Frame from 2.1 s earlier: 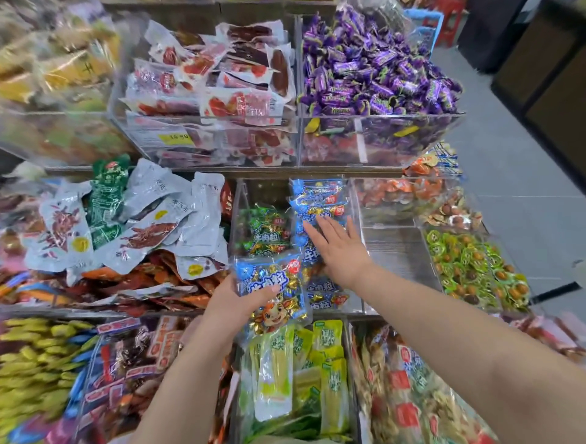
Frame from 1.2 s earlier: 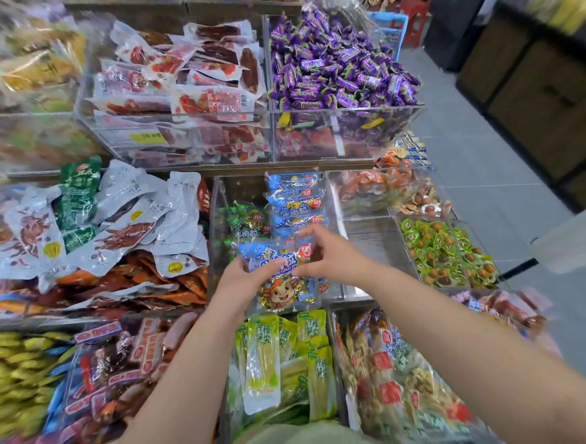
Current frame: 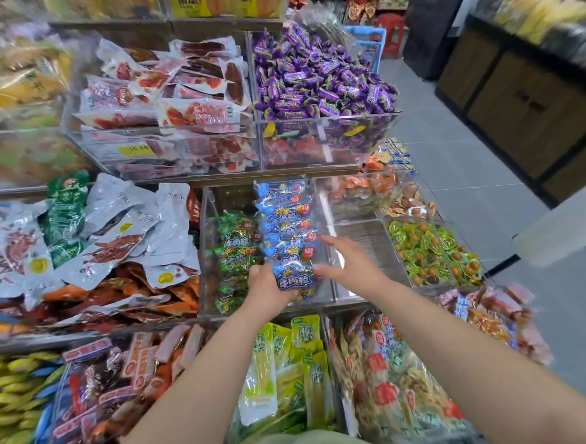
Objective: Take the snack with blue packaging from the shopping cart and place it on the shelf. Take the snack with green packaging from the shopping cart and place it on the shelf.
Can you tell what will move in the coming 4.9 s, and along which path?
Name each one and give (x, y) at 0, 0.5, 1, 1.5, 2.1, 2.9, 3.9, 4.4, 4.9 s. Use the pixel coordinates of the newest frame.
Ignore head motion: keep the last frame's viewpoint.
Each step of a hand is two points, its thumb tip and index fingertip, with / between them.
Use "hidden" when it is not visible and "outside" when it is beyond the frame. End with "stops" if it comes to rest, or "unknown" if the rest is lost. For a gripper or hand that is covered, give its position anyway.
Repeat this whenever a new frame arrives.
left hand: (300, 289)/(282, 267) (310, 278)/(261, 229) (260, 213)/(237, 207) (277, 230)/(252, 213) (300, 295)/(255, 243) outside outside outside outside
right hand: (313, 264)/(319, 234) (309, 285)/(302, 227) (310, 288)/(298, 224) (309, 289)/(299, 223) (326, 286)/(344, 237) outside outside outside outside

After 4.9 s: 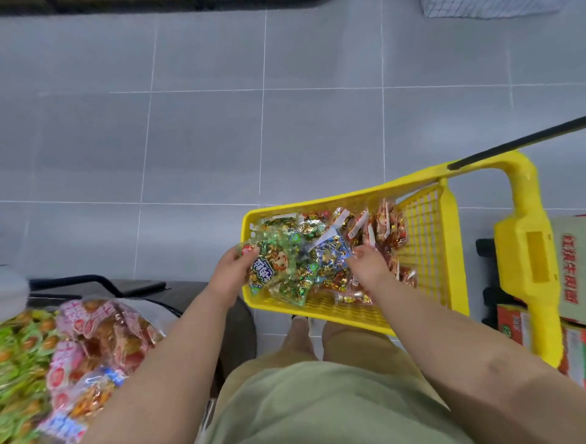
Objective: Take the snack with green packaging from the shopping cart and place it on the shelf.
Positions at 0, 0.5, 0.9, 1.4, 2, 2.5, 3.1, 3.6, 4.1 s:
blue beef snack packet: (331, 250) (346, 247) (300, 257) (238, 287) (230, 303) (241, 313) outside outside outside
green beef snack packet: (266, 263) (254, 264) (260, 274) (226, 319) (223, 336) (243, 361) hidden hidden hidden
green beef snack packet: (298, 282) (298, 282) (298, 282) (298, 282) (311, 280) (289, 288) outside outside outside
left hand: (258, 251)/(260, 252) (247, 261)/(254, 254) (254, 254)/(265, 254) (233, 286)/(225, 285) (226, 301)/(219, 301) (233, 320)/(235, 316) outside outside outside
right hand: (350, 260)/(353, 252) (356, 246)/(360, 244) (314, 242)/(321, 254) (299, 263)/(312, 258) (327, 276)/(323, 278) (310, 276)/(308, 282) outside outside outside

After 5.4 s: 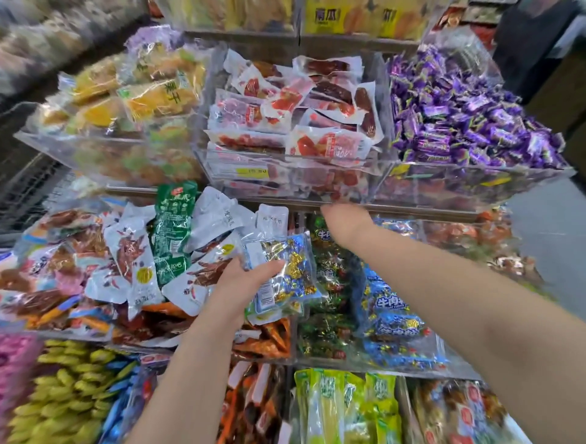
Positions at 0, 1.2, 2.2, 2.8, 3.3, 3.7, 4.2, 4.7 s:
blue beef snack packet: (282, 272) (287, 272) (303, 269) (321, 292) (340, 240) (324, 235) (322, 244) (327, 232)
green beef snack packet: (264, 314) (268, 313) hidden (268, 318) (275, 298) (271, 289) stops
left hand: (282, 254)/(246, 245) (293, 260)/(274, 254) (295, 245)/(270, 247) (309, 286)/(284, 264) (270, 265)/(239, 256) (269, 261)/(235, 247) (273, 258)/(239, 244) (272, 261)/(251, 254)
right hand: (342, 221)/(328, 210) (344, 228)/(326, 211) (303, 265)/(330, 253) (361, 277)/(329, 262) (359, 240)/(359, 211) (346, 226)/(327, 212) (329, 264)/(326, 229) (339, 231)/(336, 217)

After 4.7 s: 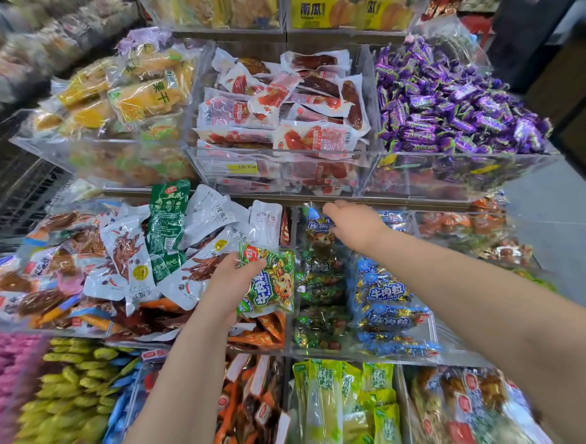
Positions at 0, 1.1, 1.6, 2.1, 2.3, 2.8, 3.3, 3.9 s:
blue beef snack packet: (320, 225) (364, 250) (373, 236) hidden hidden hidden hidden hidden
green beef snack packet: (266, 281) (282, 277) (290, 277) (300, 258) (317, 236) (318, 232) (319, 232) (354, 280)
left hand: (264, 255)/(244, 250) (283, 250)/(267, 242) (290, 254)/(284, 249) (290, 249)/(276, 242) (286, 255)/(262, 231) (299, 285)/(273, 235) (299, 285)/(271, 232) (405, 394)/(417, 406)
right hand: (332, 224)/(329, 210) (366, 244)/(366, 239) (368, 243)/(372, 244) (293, 252)/(279, 209) (321, 231)/(327, 213) (334, 236)/(309, 204) (322, 243)/(311, 196) (510, 375)/(504, 369)

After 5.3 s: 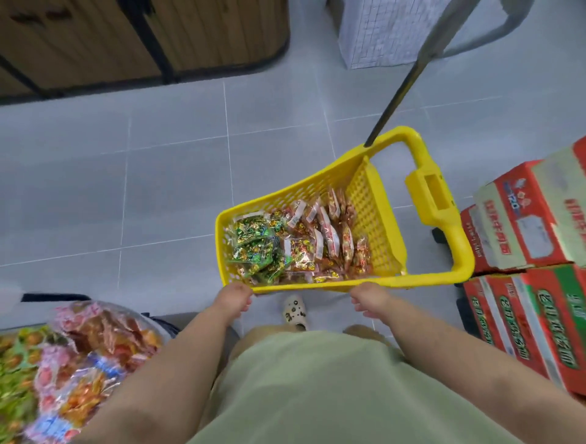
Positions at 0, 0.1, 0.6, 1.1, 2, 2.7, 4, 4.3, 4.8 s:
green beef snack packets with white label: (254, 227) (254, 227) (254, 227) (251, 228) (221, 274) (221, 268) (197, 288) (174, 332) outside
green beef snack packet: hidden hidden hidden hidden (255, 246) (259, 244) (258, 212) (194, 273) outside
left hand: (247, 290)/(249, 295) (243, 284)/(245, 289) (230, 271)/(225, 276) (226, 264)/(226, 269) (223, 277)/(217, 273) (214, 262)/(215, 265) (180, 272)/(173, 289) (147, 324)/(144, 333) outside
right hand: (352, 294)/(351, 294) (345, 284)/(345, 284) (286, 239)/(284, 237) (259, 231)/(269, 230) (256, 241)/(268, 244) (267, 231)/(274, 232) (263, 219)/(272, 207) (214, 282)/(197, 269) outside

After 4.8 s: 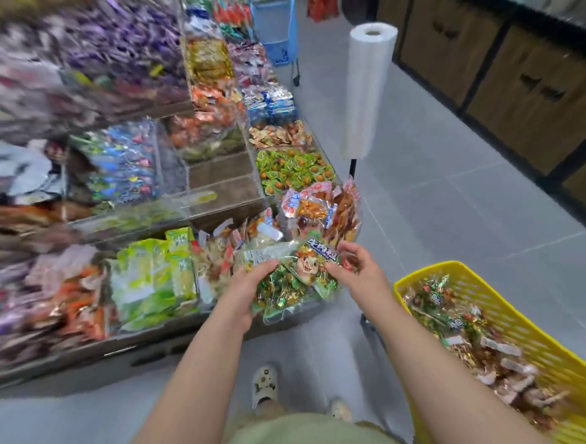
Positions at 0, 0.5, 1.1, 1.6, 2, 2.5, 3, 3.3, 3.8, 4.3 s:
green beef snack packets with white label: (273, 284) (95, 311) (28, 251) outside outside (2, 177) (12, 176) (18, 174) (30, 168) (40, 161)
green beef snack packet: (314, 266) (143, 287) (72, 202) (77, 136) (92, 159) (95, 158) (86, 153) (95, 158) (80, 144) (35, 124)
left hand: (278, 259)/(263, 258) (71, 286)/(78, 289) outside outside outside outside outside/(5, 168) outside/(8, 168) outside/(33, 167) (23, 150)/(50, 159)
right hand: (320, 266)/(331, 246) (127, 296)/(162, 269) (86, 206)/(98, 200) (76, 131)/(87, 116) (104, 171)/(102, 149) (114, 165)/(80, 139) (103, 166)/(73, 126) (111, 151)/(102, 137) (97, 157)/(87, 129) (50, 157)/(28, 118)

